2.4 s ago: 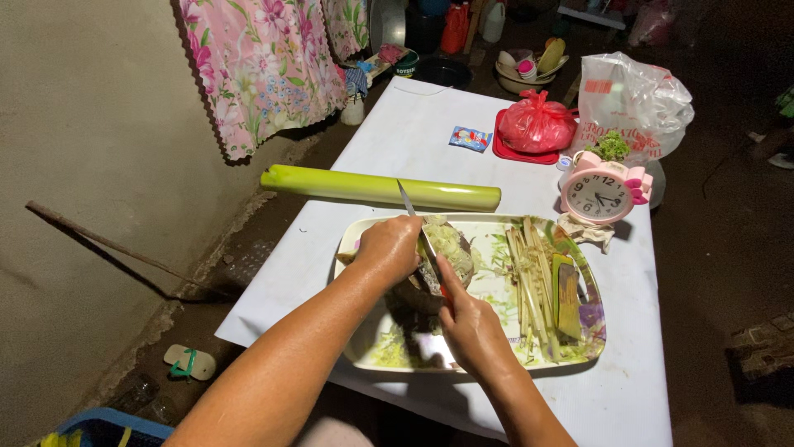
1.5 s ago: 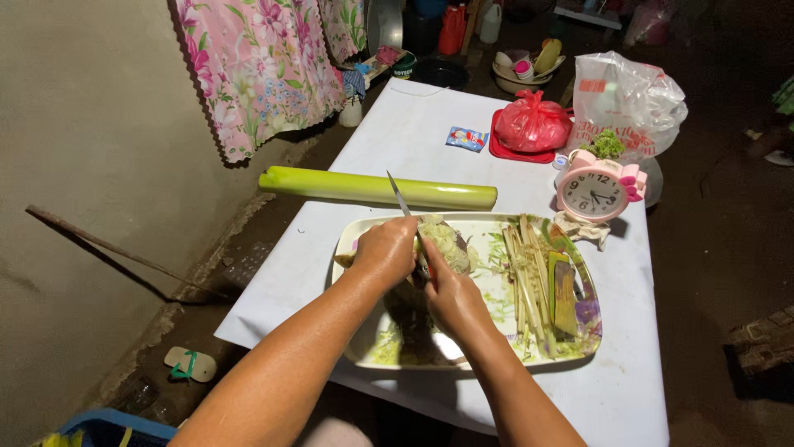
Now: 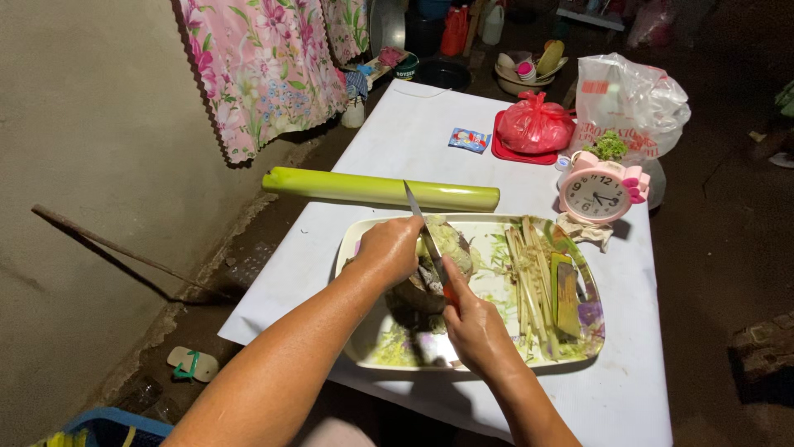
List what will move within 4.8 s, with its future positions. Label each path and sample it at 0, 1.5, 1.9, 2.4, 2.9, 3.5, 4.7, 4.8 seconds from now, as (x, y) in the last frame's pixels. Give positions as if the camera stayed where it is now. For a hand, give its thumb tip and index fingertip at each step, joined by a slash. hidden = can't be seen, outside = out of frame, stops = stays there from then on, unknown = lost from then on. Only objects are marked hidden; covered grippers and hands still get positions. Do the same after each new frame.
right hand: (451, 306)/(449, 252) (452, 303)/(447, 253) (458, 309)/(452, 253) (441, 290)/(435, 240) (451, 305)/(448, 246) (451, 301)/(449, 250) (455, 305)/(451, 251) (453, 307)/(449, 250)

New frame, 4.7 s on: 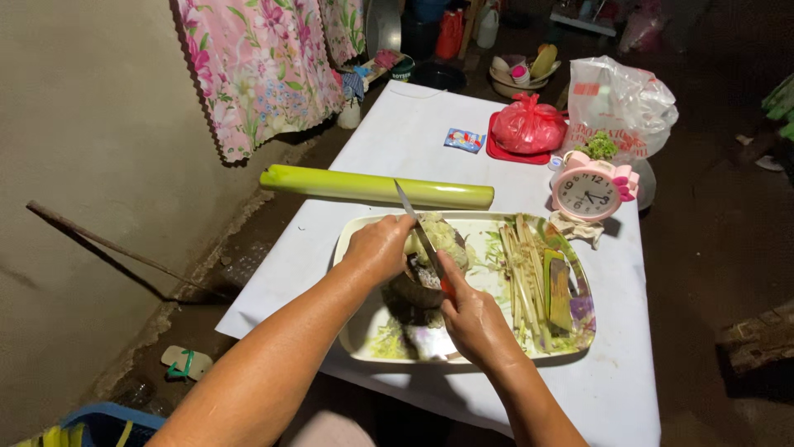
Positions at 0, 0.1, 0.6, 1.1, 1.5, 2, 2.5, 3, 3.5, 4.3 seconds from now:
right hand: (449, 303)/(444, 249) (447, 304)/(443, 249) (435, 293)/(431, 244) (441, 297)/(436, 245) (433, 289)/(428, 240) (442, 300)/(439, 248) (441, 292)/(436, 243) (448, 296)/(443, 245) (445, 303)/(442, 246) (441, 296)/(438, 246)

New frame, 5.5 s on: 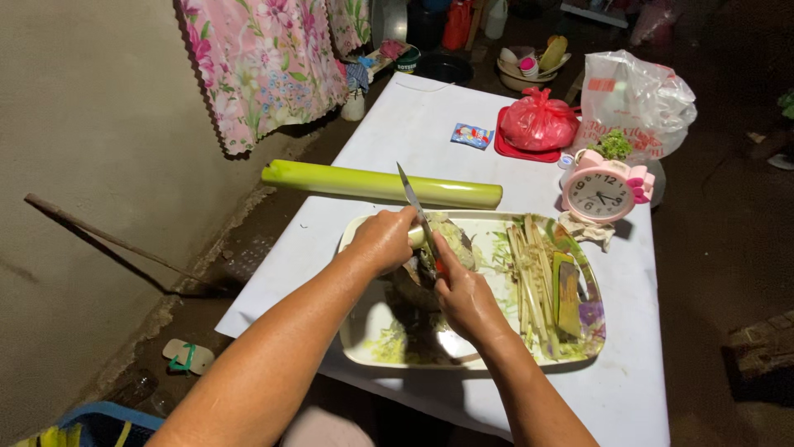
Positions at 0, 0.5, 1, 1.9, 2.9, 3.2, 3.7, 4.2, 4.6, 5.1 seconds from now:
knife with orange handle: (431, 241) (432, 253) (447, 255) (424, 230) (442, 263) (443, 258) (435, 252) (427, 234) (437, 250) (434, 251)
right hand: (443, 280)/(439, 228) (440, 285)/(437, 238) (458, 293)/(456, 242) (438, 271)/(433, 221) (454, 301)/(451, 252) (455, 299)/(451, 245) (447, 291)/(444, 237) (440, 271)/(435, 224) (449, 288)/(447, 237) (444, 290)/(440, 238)

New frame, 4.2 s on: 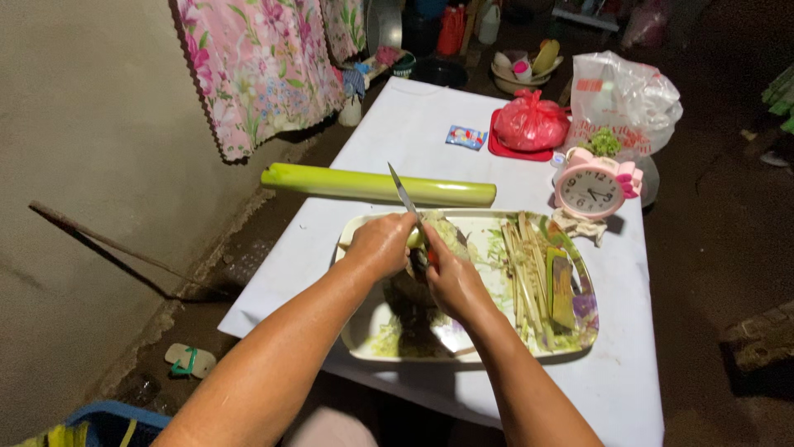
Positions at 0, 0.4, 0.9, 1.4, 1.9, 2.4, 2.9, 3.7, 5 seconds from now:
knife with orange handle: (422, 235) (431, 249) (429, 250) (437, 260) (422, 239) (435, 261) (437, 258) (425, 241) (433, 250)
right hand: (435, 270)/(429, 224) (444, 286)/(441, 237) (439, 288)/(434, 238) (451, 301)/(445, 249) (435, 272)/(429, 225) (448, 295)/(442, 245) (451, 300)/(445, 246) (438, 285)/(437, 235) (445, 287)/(438, 234)

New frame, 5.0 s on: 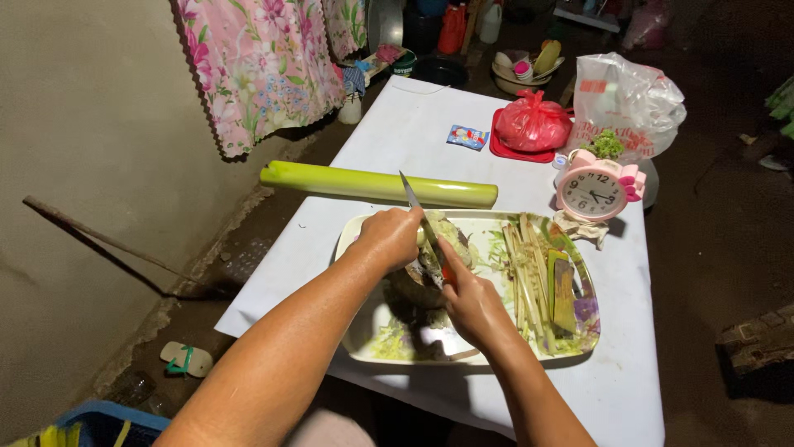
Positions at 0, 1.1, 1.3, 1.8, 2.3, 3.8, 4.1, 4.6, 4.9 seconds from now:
knife with orange handle: (437, 250) (429, 240) (437, 255) (441, 258) (447, 246) (453, 267) (467, 275) (512, 311) (516, 305)
short peeled pale stalk: (391, 241) (389, 243) (390, 246) (388, 239) (382, 244) (374, 235) (375, 231) (378, 226) (387, 229)
left hand: (407, 243)/(413, 219) (407, 249)/(413, 223) (408, 250)/(416, 224) (395, 251)/(409, 221) (384, 260)/(405, 214) (401, 252)/(458, 247) (409, 250)/(459, 241) (399, 243)/(458, 225) (396, 242)/(453, 213)
right hand: (448, 286)/(442, 233) (440, 274)/(432, 224) (451, 292)/(445, 244) (451, 288)/(446, 238) (456, 273)/(462, 268) (457, 318)/(478, 279) (476, 332)/(502, 289) (529, 361)/(546, 321) (539, 346)/(534, 324)

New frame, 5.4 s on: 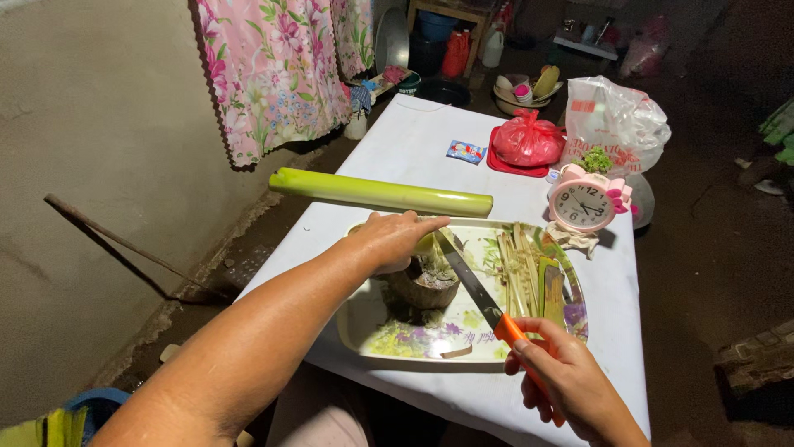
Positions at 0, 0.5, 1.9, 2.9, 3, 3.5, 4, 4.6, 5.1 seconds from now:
knife with orange handle: (489, 308) (497, 306) (441, 273) (436, 267) (435, 267) (424, 258) (434, 257) (428, 254) (428, 252)
left hand: (397, 252)/(445, 221) (402, 232)/(429, 201) (401, 252)/(412, 230) (404, 246)/(413, 230) (411, 249)/(410, 233) (395, 254)/(410, 232) stops
right hand: (517, 335)/(510, 331) (528, 334)/(517, 322) (455, 318)/(457, 273) (449, 313)/(450, 265) (448, 314)/(449, 265) (436, 291)/(435, 248) (447, 299)/(446, 250) (436, 292)/(437, 246) (440, 288)/(438, 242)

